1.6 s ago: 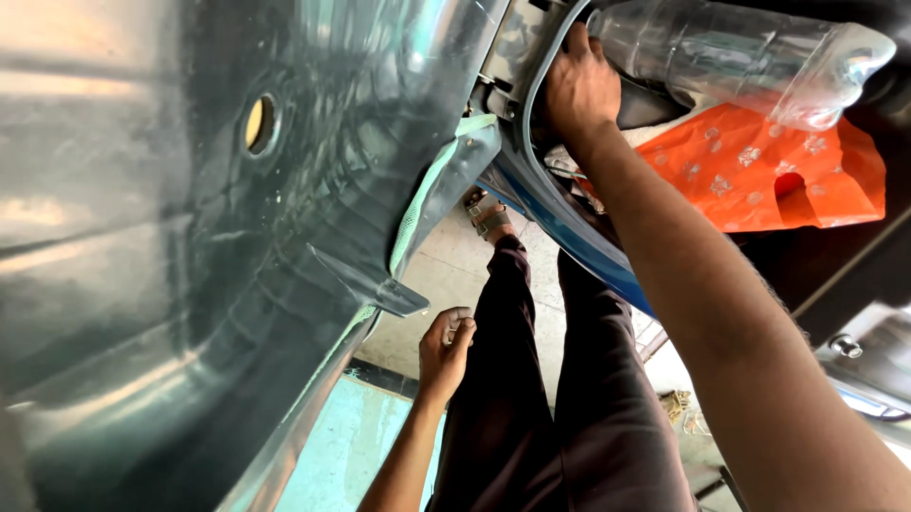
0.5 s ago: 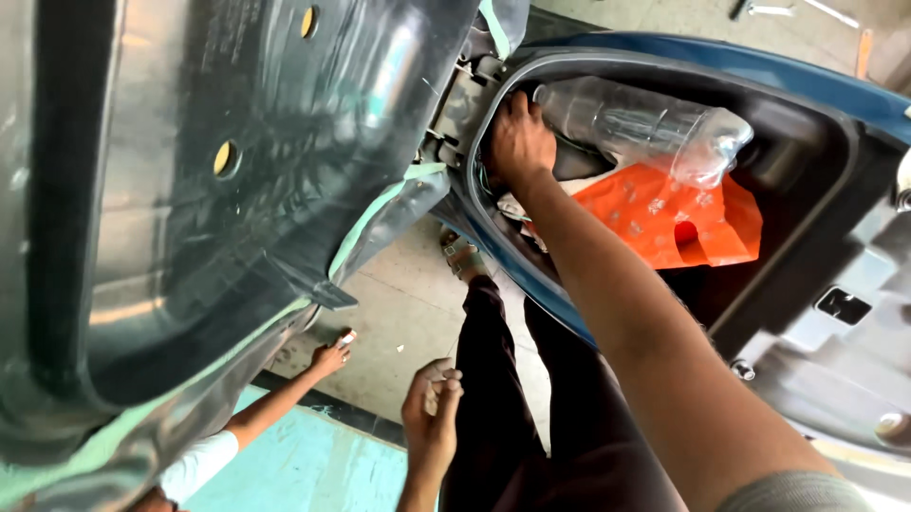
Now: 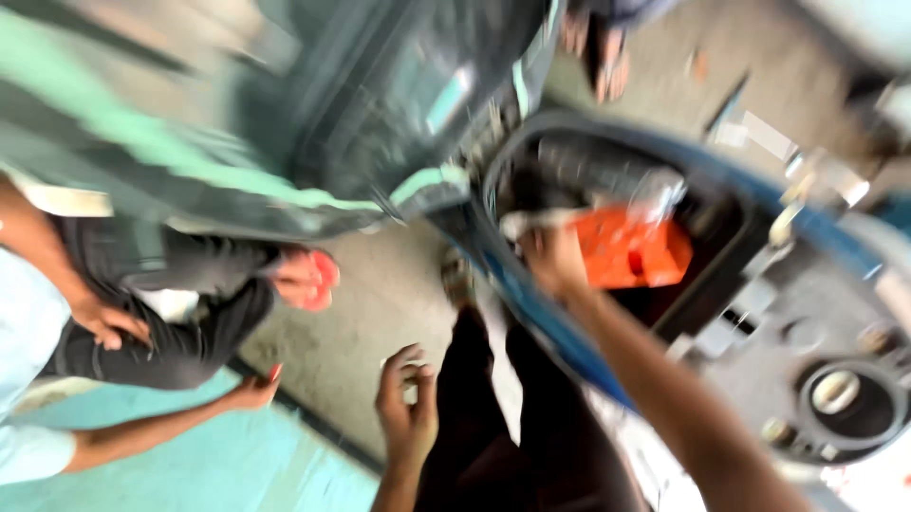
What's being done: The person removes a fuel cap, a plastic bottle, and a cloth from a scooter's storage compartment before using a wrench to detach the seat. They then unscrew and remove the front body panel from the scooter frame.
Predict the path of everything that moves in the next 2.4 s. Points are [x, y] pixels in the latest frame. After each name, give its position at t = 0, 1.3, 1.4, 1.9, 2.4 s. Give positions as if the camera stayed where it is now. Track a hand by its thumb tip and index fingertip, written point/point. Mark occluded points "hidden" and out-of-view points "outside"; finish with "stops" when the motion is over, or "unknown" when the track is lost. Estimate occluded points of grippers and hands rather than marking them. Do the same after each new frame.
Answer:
black scooter seat: [270, 92] [864, 432] [844, 437] [869, 406] [867, 325]
blue and grey scooter handlebar with speedometer: hidden [397, 59] [426, 45] outside outside
left hand: [425, 367]/[416, 350] [379, 331]/[332, 283] [385, 323]/[347, 275] [307, 237]/[269, 177] [359, 200]/[265, 170]
right hand: [520, 229]/[524, 236] [791, 495]/[814, 473] [810, 508]/[812, 489] [762, 476]/[761, 465] unknown

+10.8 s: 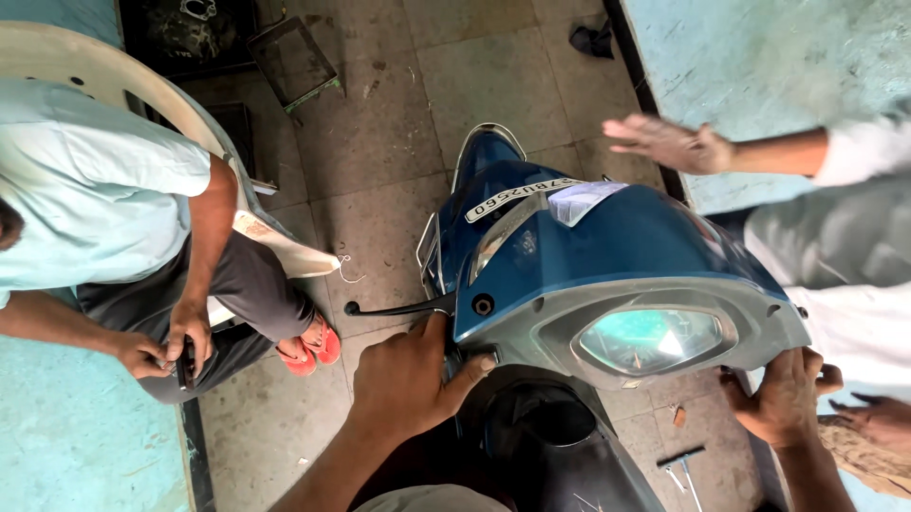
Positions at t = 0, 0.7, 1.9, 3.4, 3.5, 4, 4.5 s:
blue and grey scooter handlebar with speedometer: [633, 306] [633, 286] [623, 290] [622, 297] [620, 295] [626, 292] [625, 284]
left hand: [490, 360]/[441, 343] [493, 378]/[430, 337] [476, 397]/[426, 372] [481, 405]/[425, 385] [481, 409]/[426, 384] [474, 394]/[421, 377] [466, 391]/[400, 332]
right hand: [718, 381]/[772, 321] [748, 336]/[785, 336] [748, 303]/[791, 308] [736, 295]/[780, 291] [738, 293]/[783, 294] [744, 291]/[784, 288] [758, 302]/[787, 282]

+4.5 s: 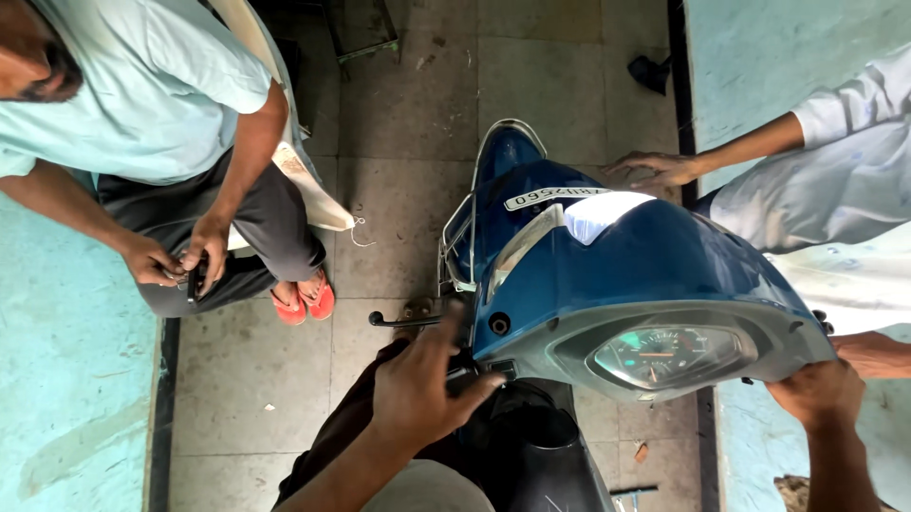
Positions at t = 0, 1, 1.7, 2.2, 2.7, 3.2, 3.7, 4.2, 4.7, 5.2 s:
blue and grey scooter handlebar with speedometer: [652, 316] [669, 323] [666, 326] [666, 321] [662, 321] [668, 292] [643, 290] [656, 296] [654, 294] [649, 288]
left hand: [500, 379]/[445, 308] [525, 391]/[469, 303] [526, 384]/[469, 299] [532, 387]/[473, 293] [525, 392]/[473, 297] [526, 393]/[481, 295] [513, 391]/[466, 295] [518, 386]/[469, 294] stops
right hand: [763, 364]/[795, 350] [754, 363]/[809, 348] [754, 365]/[804, 354] [762, 362]/[809, 353] [752, 376]/[793, 386] [770, 364]/[802, 357] [728, 364]/[776, 325] [740, 383]/[793, 333] [736, 379]/[791, 329] [736, 372]/[781, 324]

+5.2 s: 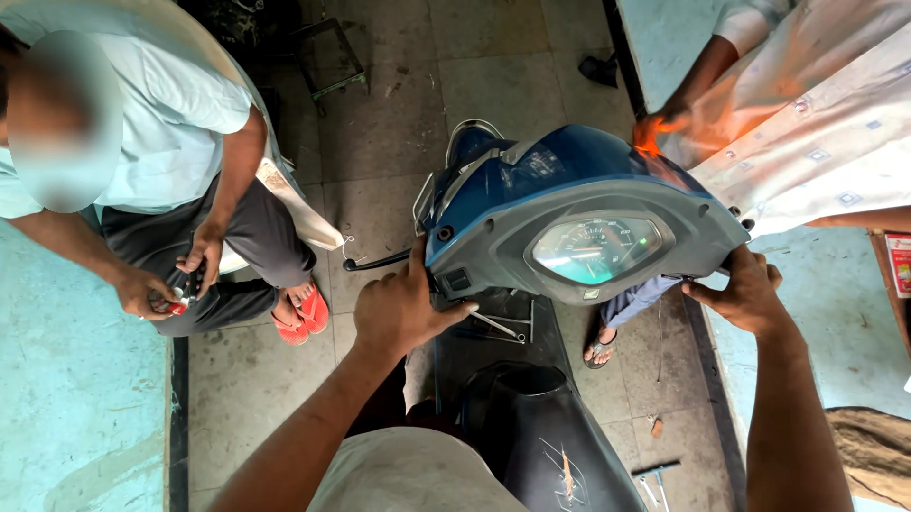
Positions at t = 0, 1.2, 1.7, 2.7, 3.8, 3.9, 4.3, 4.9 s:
blue and grey scooter handlebar with speedometer: [587, 220] [603, 232] [604, 231] [580, 268] [597, 314] [602, 261] [598, 204] [584, 193]
left hand: [474, 311]/[421, 236] [471, 315]/[424, 239] [483, 316]/[426, 241] [470, 335]/[418, 259] unknown
right hand: [685, 294]/[716, 245] [716, 285]/[740, 280] [718, 281]/[744, 278] [715, 296]/[720, 281] [702, 300]/[700, 284] [717, 310]/[717, 299] [711, 253]/[707, 229] [696, 251]/[716, 242]

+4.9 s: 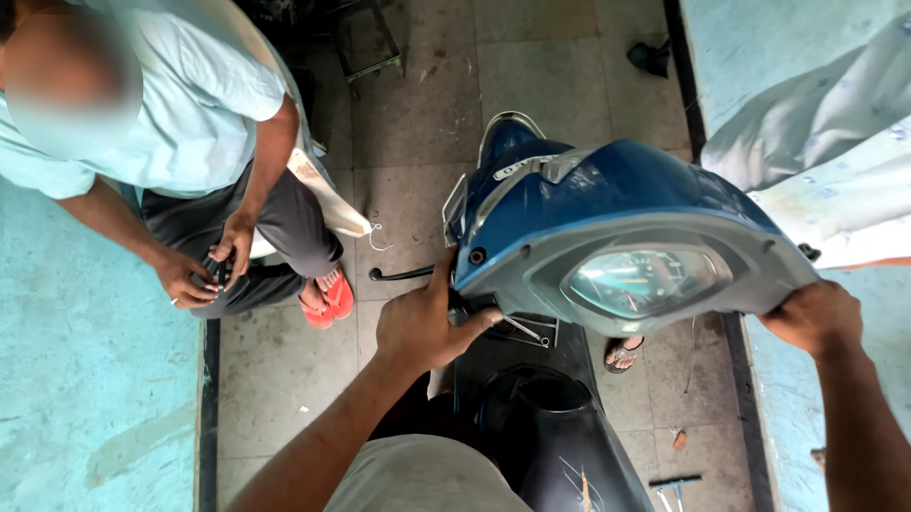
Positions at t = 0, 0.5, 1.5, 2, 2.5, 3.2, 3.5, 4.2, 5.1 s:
blue and grey scooter handlebar with speedometer: [638, 245] [605, 223] [636, 232] [638, 234] [639, 234] [615, 220] [609, 198] [615, 185] [682, 183]
left hand: [499, 318]/[449, 246] [478, 293]/[437, 237] [514, 305]/[465, 230] [512, 303]/[461, 226] [507, 294]/[465, 225] [459, 304]/[437, 288] [464, 297]/[449, 287] [462, 289]/[442, 275] [514, 272]/[499, 244]
right hand: [758, 306]/[782, 297] [745, 279]/[763, 273] [725, 319]/[774, 282] [721, 320]/[770, 283] [726, 317]/[773, 276] [759, 264]/[775, 246] [758, 245]/[830, 249] [544, 247]/[551, 247] unknown

